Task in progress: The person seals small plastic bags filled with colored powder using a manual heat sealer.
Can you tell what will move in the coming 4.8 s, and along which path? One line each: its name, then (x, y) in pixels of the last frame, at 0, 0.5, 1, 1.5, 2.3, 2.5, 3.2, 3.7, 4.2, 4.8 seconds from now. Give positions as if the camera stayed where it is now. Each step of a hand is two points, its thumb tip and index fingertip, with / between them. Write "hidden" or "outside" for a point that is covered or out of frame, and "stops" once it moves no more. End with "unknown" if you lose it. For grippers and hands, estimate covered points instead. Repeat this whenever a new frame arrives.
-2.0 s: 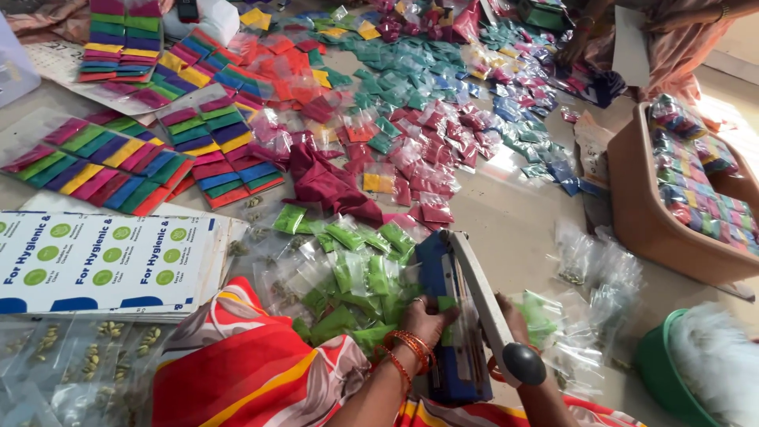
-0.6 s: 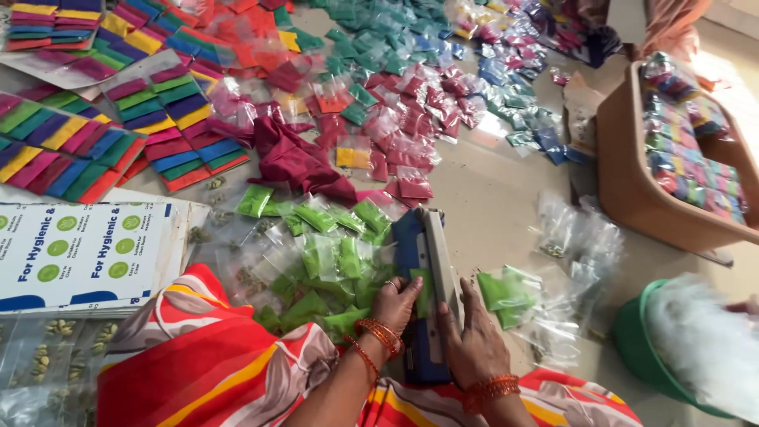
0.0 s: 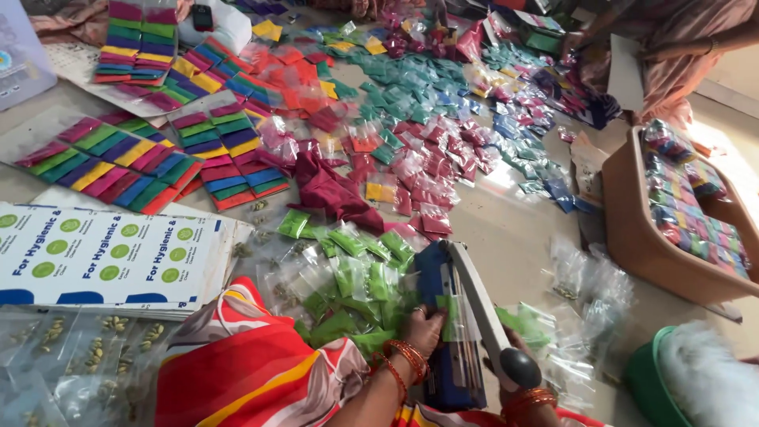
small bag of green powder: (451, 318) (450, 320) (453, 318) (452, 321) (448, 310) (441, 294) hidden hidden hidden hidden
small bag of green powder: hidden hidden hidden hidden (519, 327) (526, 327) (531, 318) (536, 318) (546, 328) (529, 333)
left hand: (444, 307)/(445, 313) (447, 304)/(437, 311) (447, 303)/(441, 311) (448, 304)/(438, 309) (441, 303)/(442, 306) (427, 291)/(429, 288) (391, 255)/(364, 230) (405, 261)/(383, 240) (431, 282)/(430, 272) (515, 337)/(520, 319)
right hand: (500, 343)/(505, 321) (468, 315)/(474, 317) (470, 318)/(476, 312) (477, 305)/(479, 300) (521, 319)/(523, 314) (524, 328)/(555, 324) (522, 324)/(549, 322) (546, 315)/(548, 314) (568, 325)/(564, 315) (663, 360)/(661, 318)

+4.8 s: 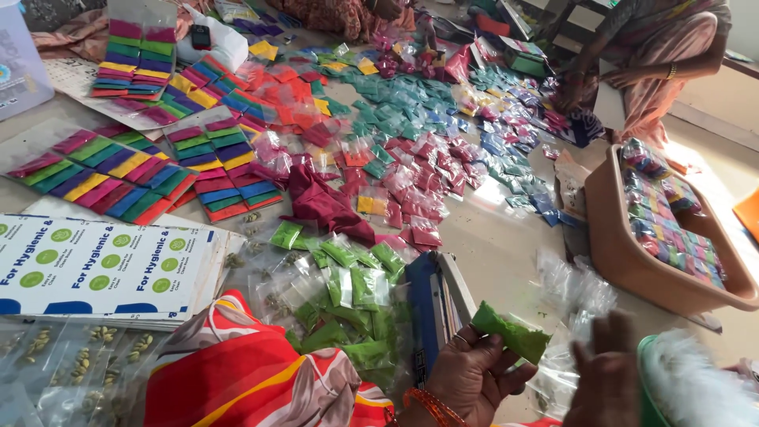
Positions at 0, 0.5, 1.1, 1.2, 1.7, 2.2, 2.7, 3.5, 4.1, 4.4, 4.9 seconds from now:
small bag of green powder: (511, 333) (508, 338) (505, 340) (508, 341) (539, 327) (439, 327) (438, 328) (437, 319) stops
left hand: (499, 337)/(504, 321) (501, 342)/(509, 327) (503, 337)/(512, 331) (500, 335)/(510, 335) (427, 292)/(439, 298) (436, 317)/(427, 319) (434, 318)/(426, 317) (432, 309)/(426, 308) (439, 319)/(437, 319) (439, 314)/(436, 315) (442, 308)/(438, 307)
right hand: (626, 354)/(625, 318) (554, 349)/(563, 327) (553, 339)/(549, 328) (553, 337)/(548, 326) (565, 318)/(559, 314) (463, 324)/(459, 314) (501, 312)/(494, 309) (463, 338)/(482, 303) (477, 333)/(492, 312) (499, 318)/(489, 312) (464, 317)/(465, 319)

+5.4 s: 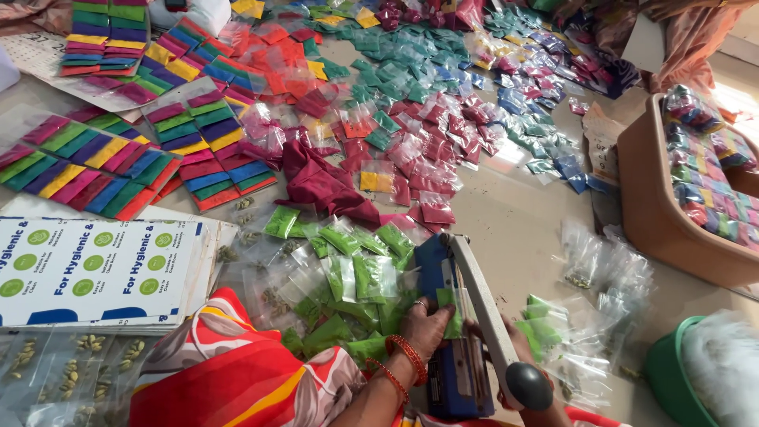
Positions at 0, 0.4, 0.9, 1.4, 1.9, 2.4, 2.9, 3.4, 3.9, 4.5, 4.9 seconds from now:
blue heat sealer with grey lever: (472, 318) (472, 318) (472, 318) (472, 318) (472, 318) (472, 318) (472, 318) (472, 318) (472, 318) (458, 320) (456, 322)
small bag of green powder: hidden hidden hidden hidden (529, 340) (526, 336) (544, 325) (467, 319) (453, 319) (448, 320) (447, 315)
left hand: (451, 304)/(447, 304) (448, 300)/(446, 306) (454, 306)/(450, 306) (455, 310)/(455, 306) (372, 274)/(383, 277) (406, 288)/(409, 290) (414, 295)/(416, 295) (439, 303)/(437, 312) (446, 314)/(439, 317) (438, 313)/(434, 317) (436, 305)/(435, 313)
right hand: (475, 322)/(479, 317) (491, 316)/(488, 305) (488, 309)/(483, 300) (498, 315)/(492, 308) (565, 329)/(573, 329) (539, 335)/(558, 336) (560, 322)/(565, 318) (498, 309)/(494, 306) (527, 307)/(515, 302) (471, 344)/(491, 306) (473, 334)/(491, 310)

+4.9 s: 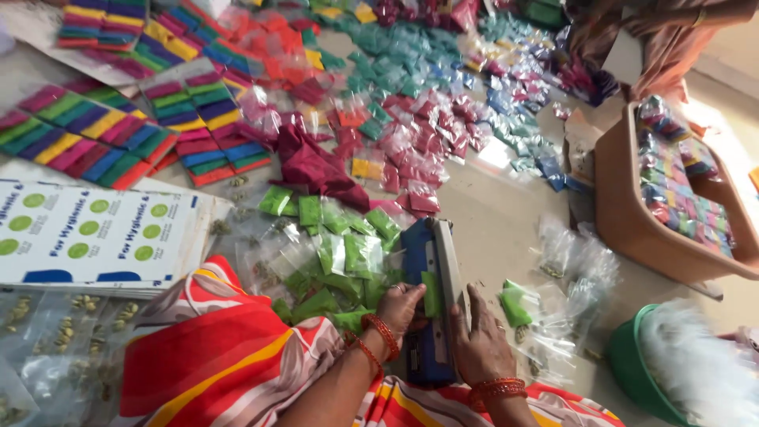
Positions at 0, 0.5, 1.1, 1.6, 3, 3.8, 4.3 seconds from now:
left hand: (423, 284)/(421, 292) (425, 284)/(426, 293) (428, 284)/(430, 291) (427, 282)/(430, 290) (391, 262)/(398, 267) (404, 266)/(406, 269) (407, 266)/(407, 268)
right hand: (456, 308)/(474, 288) (485, 312)/(481, 298) (449, 284)/(456, 280) (453, 311)/(458, 310) (537, 299)/(546, 301) (517, 309)/(528, 316) (537, 305)/(532, 307)

